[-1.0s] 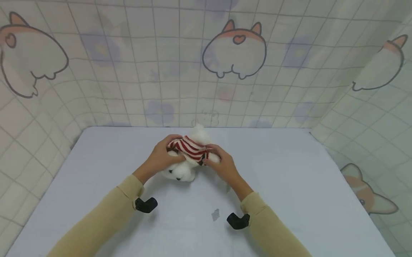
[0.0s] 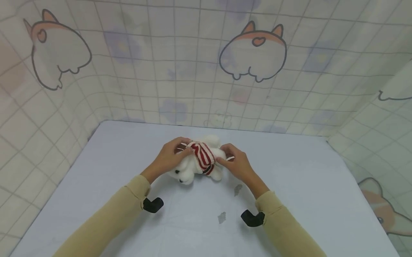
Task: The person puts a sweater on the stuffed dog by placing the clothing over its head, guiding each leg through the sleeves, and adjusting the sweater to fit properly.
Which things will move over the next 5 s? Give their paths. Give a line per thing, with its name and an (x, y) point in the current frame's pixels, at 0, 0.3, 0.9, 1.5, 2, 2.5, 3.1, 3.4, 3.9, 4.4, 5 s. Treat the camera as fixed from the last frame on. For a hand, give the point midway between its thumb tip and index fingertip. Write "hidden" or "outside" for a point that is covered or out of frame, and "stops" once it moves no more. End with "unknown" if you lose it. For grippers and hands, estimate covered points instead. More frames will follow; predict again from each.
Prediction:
left hand: (192, 145) (192, 144) (189, 146) (193, 148) (198, 149) (201, 147) (197, 147) (195, 146) (198, 145) (198, 153) (196, 155)
right hand: (217, 153) (216, 153) (216, 151) (216, 152) (214, 152) (207, 149) (203, 146) (202, 145) (210, 145) (207, 147) (209, 150)

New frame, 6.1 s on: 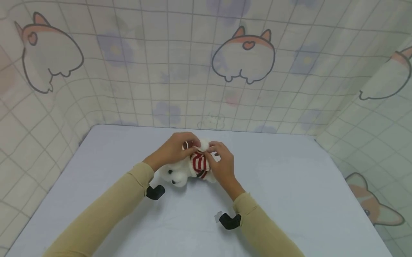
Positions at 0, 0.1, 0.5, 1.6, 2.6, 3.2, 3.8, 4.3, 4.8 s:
white stuffed dog: (191, 166) (190, 167) (191, 167) (189, 164) (190, 164) (189, 164) (194, 156) (197, 146) (195, 146)
red and white striped sweater: (200, 163) (198, 165) (198, 165) (197, 162) (198, 162) (198, 163) (198, 157) (197, 150) (195, 153)
left hand: (198, 148) (197, 148) (200, 151) (193, 145) (187, 144) (175, 153) (182, 139) (190, 134) (195, 130)
right hand: (206, 151) (206, 152) (203, 153) (203, 150) (215, 141) (214, 145) (216, 143) (214, 149) (210, 155)

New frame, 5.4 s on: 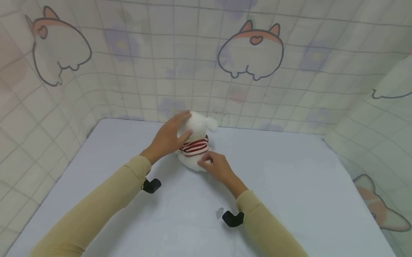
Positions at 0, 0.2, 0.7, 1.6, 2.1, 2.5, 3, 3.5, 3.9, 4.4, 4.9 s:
white stuffed dog: (195, 141) (192, 141) (190, 139) (200, 137) (215, 137) (214, 140) (214, 142) (214, 136) (213, 141) (215, 134) (215, 133)
red and white striped sweater: (194, 147) (192, 145) (189, 145) (200, 142) (214, 142) (212, 147) (212, 150) (213, 144) (212, 149) (213, 143) (212, 141)
left hand: (192, 124) (187, 126) (182, 143) (191, 151) (203, 148) (201, 155) (198, 159) (204, 155) (203, 161) (204, 160) (201, 144)
right hand: (200, 160) (193, 158) (199, 149) (209, 148) (222, 150) (222, 156) (222, 162) (220, 157) (218, 162) (217, 159) (220, 140)

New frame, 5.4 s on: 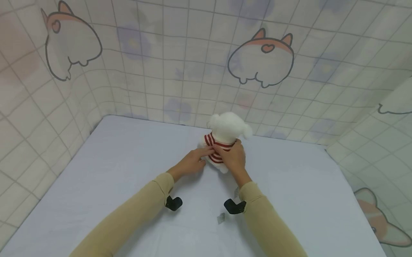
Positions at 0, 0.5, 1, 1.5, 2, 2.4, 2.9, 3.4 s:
white stuffed dog: (223, 141) (231, 144) (233, 149) (232, 151) (227, 140) (225, 136) (222, 137) (218, 135)
red and white striped sweater: (219, 149) (226, 152) (228, 155) (228, 152) (224, 145) (223, 145) (221, 152) (216, 150)
left hand: (209, 153) (200, 143) (208, 139) (217, 144) (214, 140) (212, 140) (213, 137) (208, 136)
right hand: (223, 141) (233, 143) (234, 150) (236, 154) (237, 144) (233, 145) (231, 146) (226, 140)

